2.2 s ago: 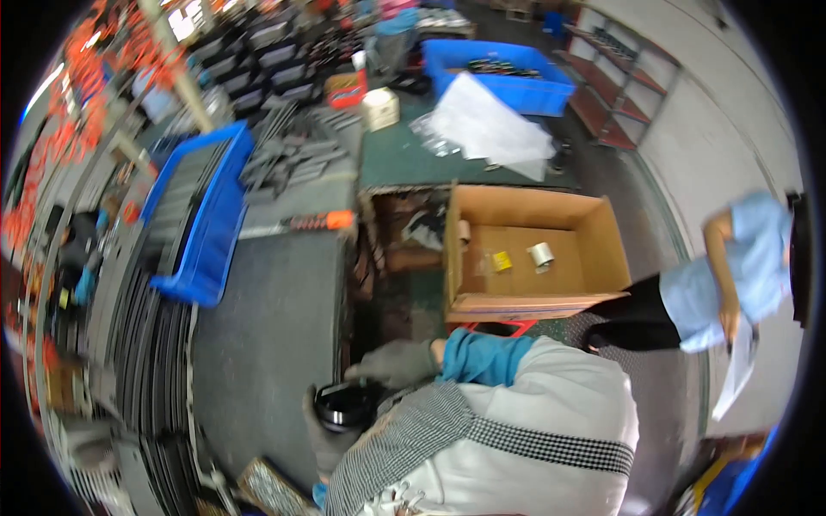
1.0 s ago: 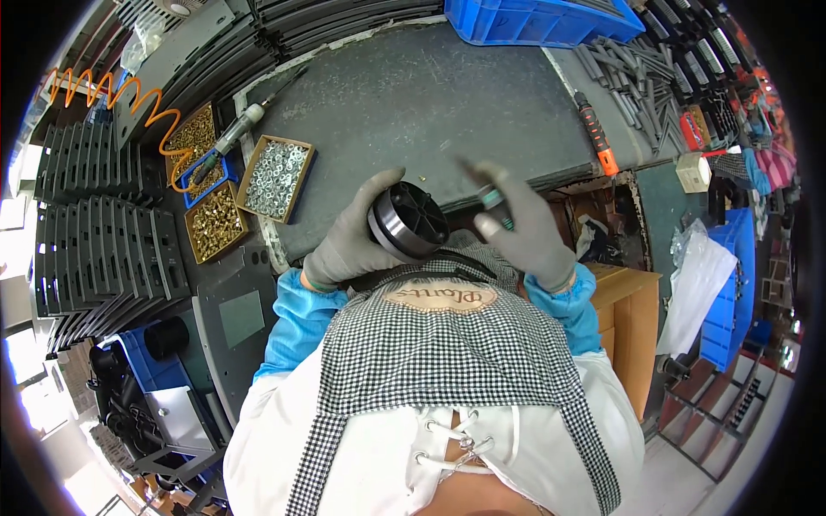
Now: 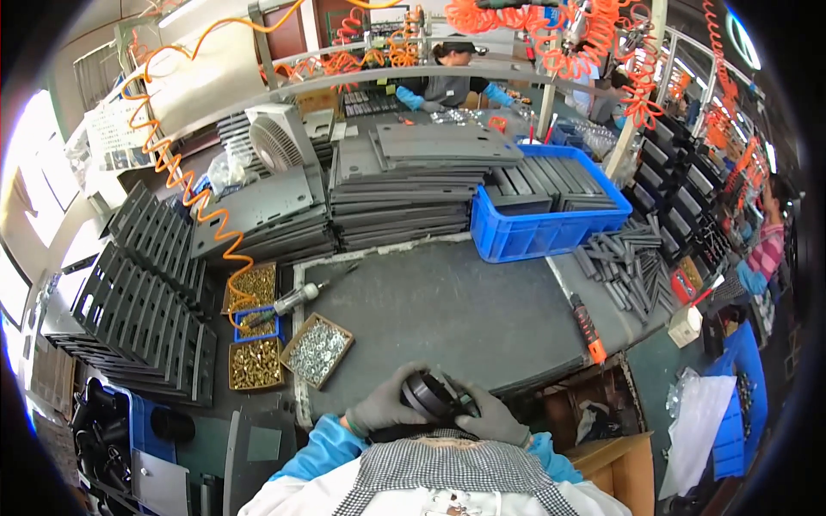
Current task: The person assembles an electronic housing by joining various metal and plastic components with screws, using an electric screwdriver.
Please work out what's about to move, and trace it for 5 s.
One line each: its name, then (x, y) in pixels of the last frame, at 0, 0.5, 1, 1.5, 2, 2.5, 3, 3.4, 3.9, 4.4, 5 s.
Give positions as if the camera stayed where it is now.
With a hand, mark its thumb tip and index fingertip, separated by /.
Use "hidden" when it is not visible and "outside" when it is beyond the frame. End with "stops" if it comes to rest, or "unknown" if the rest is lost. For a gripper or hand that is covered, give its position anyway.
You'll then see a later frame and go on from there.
black round plastic part: (430, 395) (423, 399) (430, 395) (432, 396) (446, 396) (442, 390) (427, 387) (428, 393) (380, 418) (322, 497) outside
green-handled pliers: (461, 395) (475, 402) (498, 392) (495, 415) (528, 395) (505, 408) (491, 397) (464, 391) (445, 367) (401, 341) hidden
left hand: (426, 422)/(424, 367) (420, 433)/(420, 367) (436, 429)/(426, 363) (441, 429)/(428, 364) (455, 423)/(435, 364) (451, 418)/(436, 361) (441, 410)/(414, 361) (436, 407)/(415, 367) (405, 430)/(355, 404) (358, 510)/(323, 487) outside
right hand: (461, 419)/(457, 384) (468, 421)/(460, 386) (493, 417)/(491, 378) (495, 439)/(485, 402) (500, 428)/(500, 397) (505, 433)/(490, 399) (488, 422)/(477, 390) (468, 418)/(449, 388) (452, 390)/(436, 364) (415, 331)/(412, 309) (235, 472)/(205, 466)

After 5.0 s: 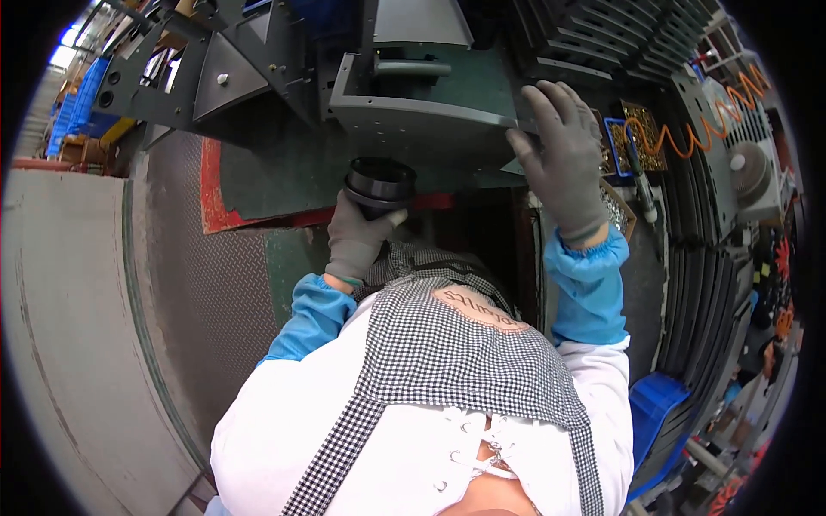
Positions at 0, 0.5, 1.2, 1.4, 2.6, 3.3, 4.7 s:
black round plastic part: (379, 184) (376, 168) (371, 153) (374, 146) (408, 227) (464, 198) (479, 189)
grey metal housing panel: (445, 142) (445, 139) (444, 139) (442, 138) (472, 215) (511, 206) (521, 230)
left hand: (402, 214)/(360, 190) (403, 195)/(358, 177) (390, 182)/(352, 173) (393, 164)/(357, 172) (406, 152)/(426, 166) (488, 138)/(492, 156) (507, 131)/(507, 151)
right hand: (519, 134)/(531, 93) (494, 137)/(499, 101) (495, 139)/(501, 114) (497, 143)/(491, 120) (488, 271)/(491, 245) (536, 272)/(533, 248) (609, 248)/(615, 243)

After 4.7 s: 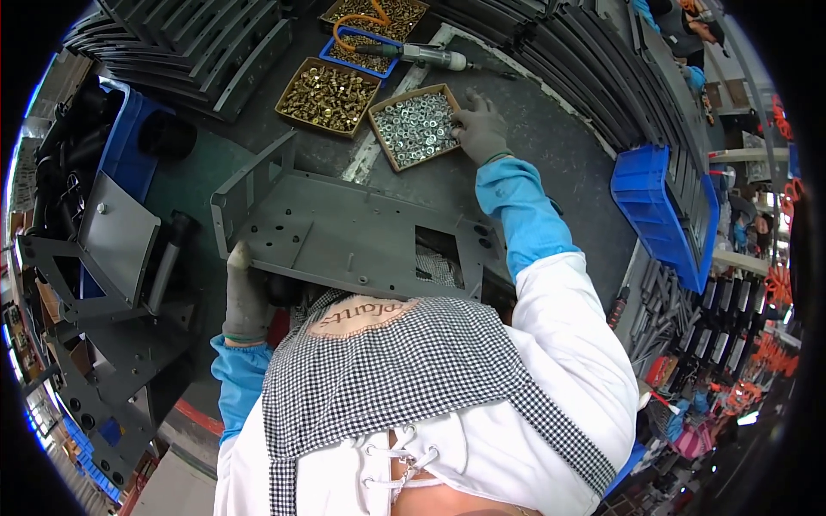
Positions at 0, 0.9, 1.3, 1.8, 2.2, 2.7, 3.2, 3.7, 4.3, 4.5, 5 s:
black round plastic part: (283, 290) (280, 277) (280, 277) (280, 278) (281, 274) (279, 270) (279, 267) stops
grey metal housing panel: (361, 235) (331, 241) (329, 244) (356, 230) (352, 226) (347, 220) (351, 219) (347, 218) (338, 231) stops
left hand: (237, 243)/(271, 224) (250, 231)/(276, 218) (249, 229)/(278, 215) (245, 223)/(276, 210) (245, 220)/(275, 207) (249, 221)/(276, 211) (247, 215)/(277, 207) stops
right hand: (457, 130)/(457, 118) (300, 197)/(299, 192) (301, 201)/(300, 191) (433, 123)/(429, 115) (415, 125)/(411, 117) (393, 112)/(393, 108) (418, 121)/(412, 111) (418, 123)/(409, 116) (300, 187)/(298, 181) (303, 187)/(301, 181) (301, 192)/(289, 188)

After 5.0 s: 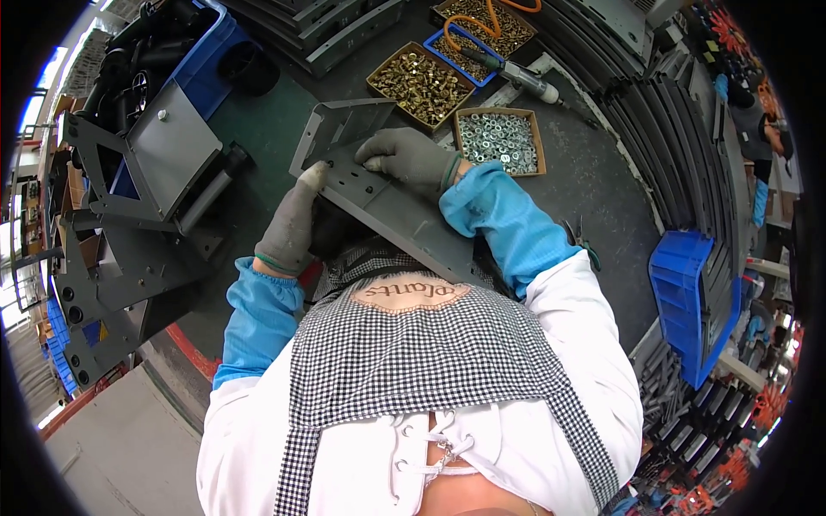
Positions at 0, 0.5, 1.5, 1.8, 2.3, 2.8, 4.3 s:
grey metal housing panel: (398, 213) (398, 214) (362, 203) (393, 220) (401, 226) (422, 215) (413, 206)
left hand: (318, 166)/(346, 168) (317, 168)/(344, 171) (294, 163)/(316, 157) (309, 165)/(332, 158) (305, 164)/(332, 160) (311, 165)/(338, 166) (321, 163)/(349, 164)
right hand: (370, 167)/(359, 159) (369, 169)/(360, 161) (335, 159)/(344, 153) (348, 160)/(356, 156) (353, 162)/(367, 165) (494, 136)/(498, 124) (450, 117)/(447, 99)

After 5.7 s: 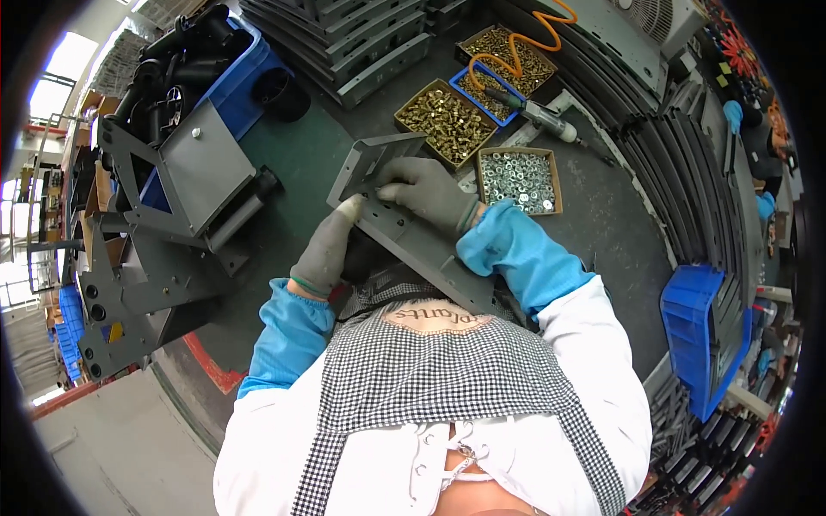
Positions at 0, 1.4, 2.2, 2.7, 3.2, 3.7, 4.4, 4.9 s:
grey metal housing panel: (419, 245) (418, 253) (407, 251) (401, 250) (400, 248) (427, 254) (421, 259) (446, 243)
left hand: (352, 202)/(375, 200) (351, 203)/(373, 196) (339, 196)/(375, 199) (335, 201)/(363, 200) (354, 227)/(360, 195) (354, 195)/(384, 195) stops
right hand: (389, 193)/(385, 184) (352, 195)/(367, 193) (351, 202)/(349, 186) (352, 199)/(348, 186) (349, 196)/(342, 189) (357, 191)/(374, 189) (354, 201)/(366, 194) (449, 162)/(460, 159)

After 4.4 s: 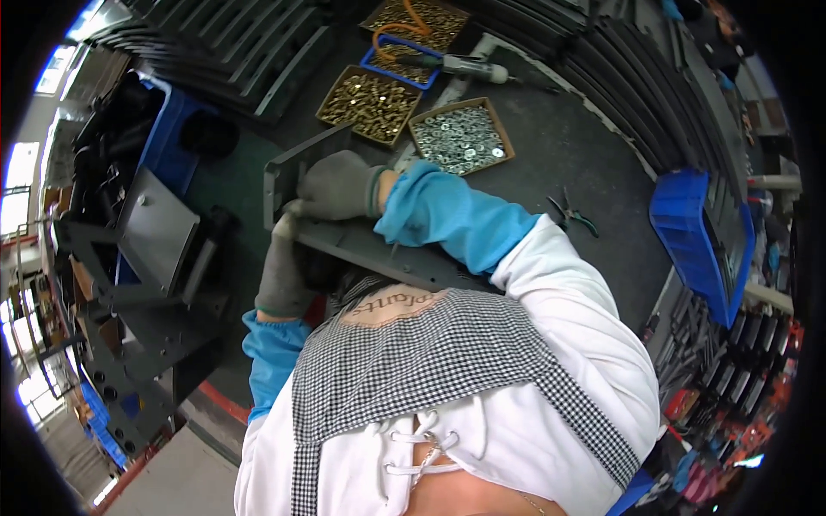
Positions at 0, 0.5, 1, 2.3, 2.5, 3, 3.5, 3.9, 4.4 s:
grey metal housing panel: (377, 248) (398, 224) hidden (401, 224) (402, 223) (393, 223) (389, 244) stops
right hand: (300, 210)/(312, 198) (381, 141)/(394, 135) (497, 147)/(497, 137) (480, 130)/(477, 121) (462, 138)/(459, 129) (461, 135)/(460, 124) (356, 212)/(349, 203) (350, 218)/(346, 210) (347, 218)/(345, 209)

